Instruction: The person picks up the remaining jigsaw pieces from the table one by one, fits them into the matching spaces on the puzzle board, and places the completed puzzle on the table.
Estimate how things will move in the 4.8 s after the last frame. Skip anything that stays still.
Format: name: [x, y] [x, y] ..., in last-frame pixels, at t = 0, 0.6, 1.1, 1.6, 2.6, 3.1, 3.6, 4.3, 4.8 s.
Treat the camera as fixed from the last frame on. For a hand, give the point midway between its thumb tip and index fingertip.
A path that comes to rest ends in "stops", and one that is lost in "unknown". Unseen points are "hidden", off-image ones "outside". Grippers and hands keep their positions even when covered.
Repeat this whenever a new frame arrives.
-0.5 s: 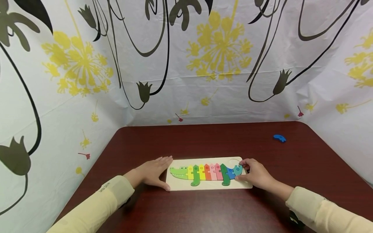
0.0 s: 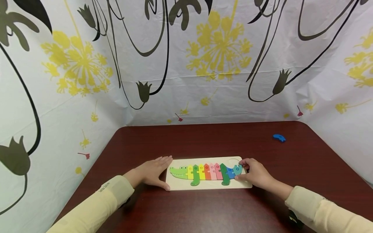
right hand: [241, 172] [241, 171] [242, 167] [247, 158] [272, 140] [284, 138] [288, 137] [285, 137] [284, 138]

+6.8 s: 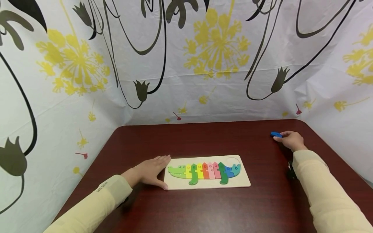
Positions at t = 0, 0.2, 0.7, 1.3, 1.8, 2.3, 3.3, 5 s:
dark blue curved tail puzzle piece: [277, 135] [277, 134] [277, 132] [276, 132] [267, 133] [260, 136] [248, 141] [235, 156]
right hand: [282, 137] [282, 136] [282, 134] [280, 134] [272, 136] [265, 138] [252, 143] [240, 159]

